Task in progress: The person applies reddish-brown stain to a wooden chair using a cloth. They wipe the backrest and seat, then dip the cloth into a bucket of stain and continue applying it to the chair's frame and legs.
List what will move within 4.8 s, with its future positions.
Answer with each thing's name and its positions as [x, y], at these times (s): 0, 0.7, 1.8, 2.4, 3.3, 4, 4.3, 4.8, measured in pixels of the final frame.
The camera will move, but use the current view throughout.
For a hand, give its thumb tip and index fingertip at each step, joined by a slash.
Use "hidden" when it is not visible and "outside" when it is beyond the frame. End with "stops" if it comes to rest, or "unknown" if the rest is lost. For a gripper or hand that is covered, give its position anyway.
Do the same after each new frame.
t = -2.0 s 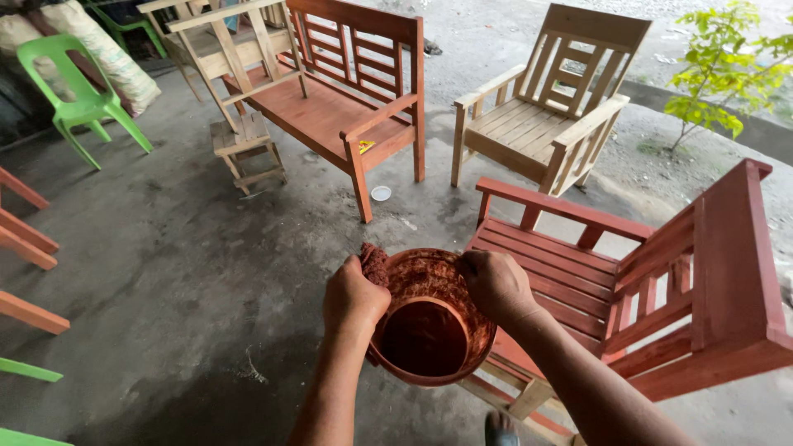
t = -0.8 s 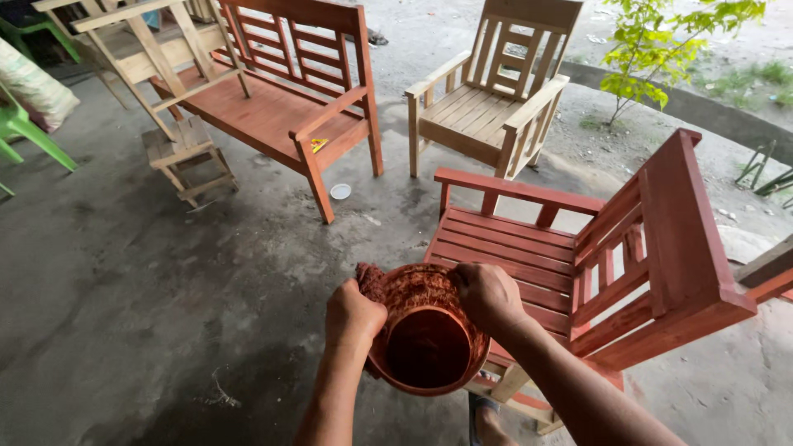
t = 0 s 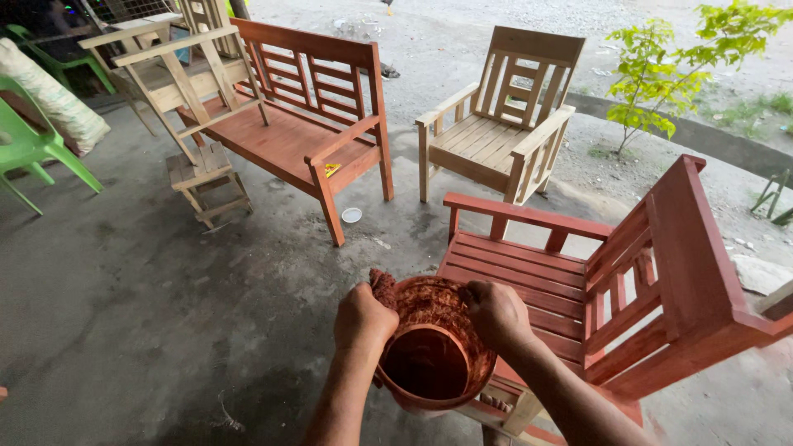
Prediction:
stain-covered plastic bucket: [431, 344] [484, 286] [486, 207] [493, 203] [521, 162] [512, 154] [512, 151] [518, 147]
reddish-brown stained cloth: [382, 286] [429, 237] [441, 212] [452, 200] [478, 169] [481, 160] [471, 156] [513, 177]
partly stained wooden armchair: [570, 304] [586, 269] [515, 215] [516, 201] stops
left hand: [386, 306]/[373, 295] [433, 248]/[420, 251] [443, 223]/[437, 222] [452, 208]/[447, 207] [483, 164]/[478, 174] [486, 166]/[476, 166] [483, 156]/[469, 157] [509, 182]/[506, 179]
right hand: [463, 291]/[468, 296] [551, 284]/[570, 303] [510, 284]/[526, 263] [518, 203]/[513, 211] [545, 172]/[544, 177] [540, 169]/[542, 170] [536, 165]/[538, 166] [530, 167]/[532, 167]

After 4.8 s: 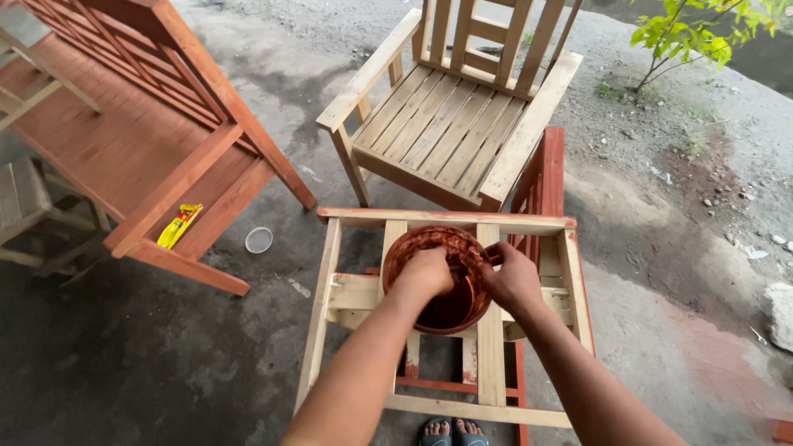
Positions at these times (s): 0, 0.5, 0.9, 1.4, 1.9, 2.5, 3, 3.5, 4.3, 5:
reddish-brown stained cloth: [456, 263] [454, 261] [410, 253] [417, 238] [447, 247] [452, 241] [384, 249] [322, 309] [350, 224] [347, 257]
left hand: [447, 281]/[447, 259] [440, 283]/[443, 255] [402, 229]/[421, 222] [392, 217]/[410, 201] [435, 228]/[428, 226] [456, 224]/[454, 212] [404, 260]/[385, 243] [340, 314]/[312, 299] [364, 225]/[354, 216] [356, 274]/[355, 259]
right hand: [483, 264]/[489, 256] [482, 268]/[489, 257] [475, 232]/[472, 224] [452, 258]/[438, 238] [472, 215]/[432, 239] [472, 216]/[446, 224] [421, 238]/[410, 241] [359, 271]/[355, 268] [370, 280]/[366, 275] [363, 308]/[357, 305]

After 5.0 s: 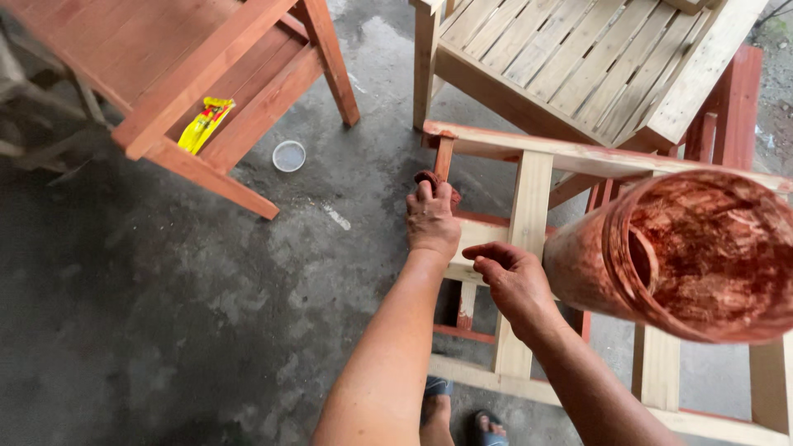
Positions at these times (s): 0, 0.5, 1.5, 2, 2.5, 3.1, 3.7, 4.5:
reddish-brown stained cloth: [436, 190] [410, 285] [400, 403] [405, 350] [394, 373] [366, 422] [411, 375] [537, 358]
left hand: [446, 213]/[447, 193] [421, 308]/[418, 286] [408, 434]/[405, 411] [414, 353]/[410, 337] [407, 387]/[408, 379] [378, 427]/[381, 420] [416, 395]/[419, 374] [549, 373]/[557, 355]
right hand: [478, 261]/[465, 255] [467, 347]/[452, 337] [448, 392]/[435, 381] [474, 392]/[461, 378] [446, 403]/[433, 394] [452, 409]/[439, 400] [472, 405]/[459, 394] [570, 377]/[561, 364]

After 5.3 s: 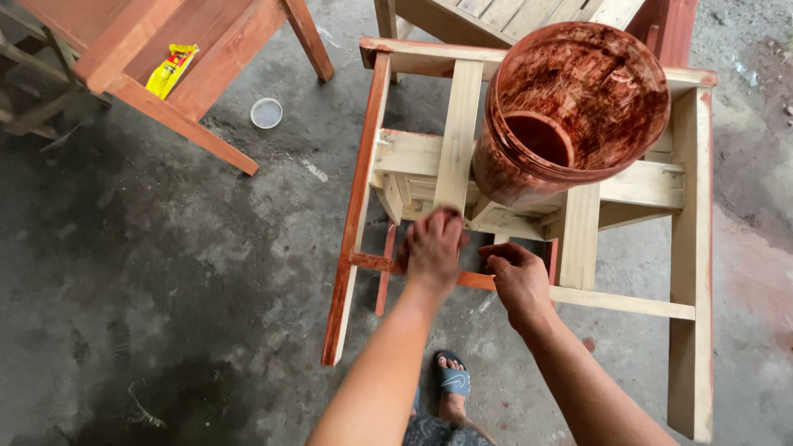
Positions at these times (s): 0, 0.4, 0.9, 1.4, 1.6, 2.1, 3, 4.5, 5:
reddish-brown stained cloth: [428, 233] [455, 196] [433, 246] [370, 200] [371, 228] [382, 226] [374, 227] [385, 187] [367, 175]
left hand: [453, 244]/[459, 231] [461, 222]/[468, 213] [429, 261]/[442, 246] [396, 230]/[394, 222] [390, 264]/[394, 261] [398, 261]/[401, 259] [396, 267]/[403, 262] [395, 210]/[402, 204] [390, 174]/[391, 177]
right hand: [490, 260]/[482, 254] [487, 246]/[478, 241] [458, 235]/[450, 233] [456, 240]/[448, 237] [451, 243]/[442, 239] [455, 254]/[445, 251] [451, 251]/[441, 247] [440, 254]/[430, 252] [454, 266]/[445, 262]

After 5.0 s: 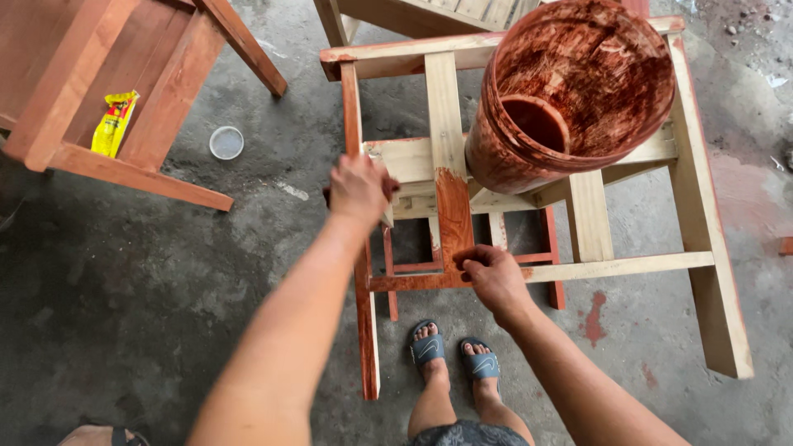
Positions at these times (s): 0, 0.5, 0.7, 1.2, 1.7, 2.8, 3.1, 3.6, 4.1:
reddish-brown stained cloth: [353, 190] [355, 209] [349, 193] [385, 179] [384, 210] [359, 195] [370, 207] [361, 245] [381, 242]
left hand: [377, 184]/[378, 186] [393, 221]/[389, 219] [391, 200]/[387, 199] [377, 179]/[382, 156] [415, 233]/[417, 227] [401, 202]/[396, 190] [401, 237]/[397, 224] [400, 271]/[397, 262] [384, 254]/[376, 247]
right hand: [465, 262]/[454, 259] [462, 254]/[451, 254] [465, 255]/[454, 254] [465, 249]/[454, 248] [463, 249]/[453, 247] [454, 241]/[444, 241] [457, 246]/[447, 245] [448, 251]/[437, 250] [447, 270]/[435, 268]

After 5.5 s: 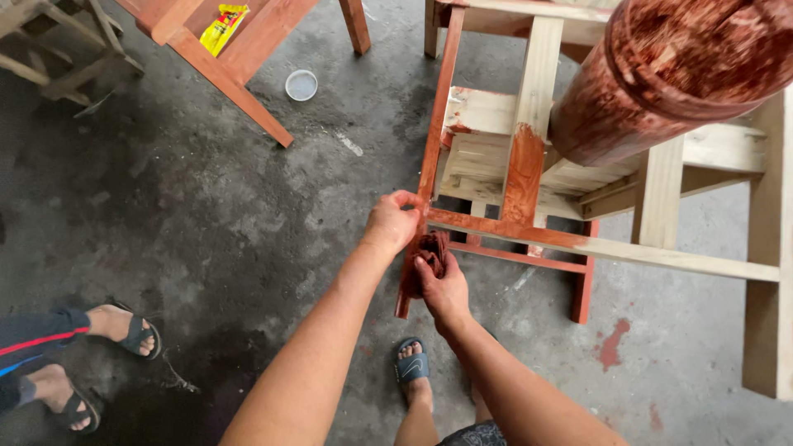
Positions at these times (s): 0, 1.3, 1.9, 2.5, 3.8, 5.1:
reddish-brown stained cloth: [429, 255] [444, 251] [437, 259] [442, 265] [453, 228] [642, 250]
left hand: [415, 212]/[419, 205] [429, 215]/[441, 204] [436, 215]/[452, 202] [446, 220]/[455, 218] [440, 184]/[455, 177] [585, 205]/[605, 196]
right hand: [422, 262]/[433, 246] [433, 247]/[432, 244] [438, 258]/[435, 242] [443, 232]/[435, 229] [462, 248]/[443, 227] [648, 285]/[630, 267]

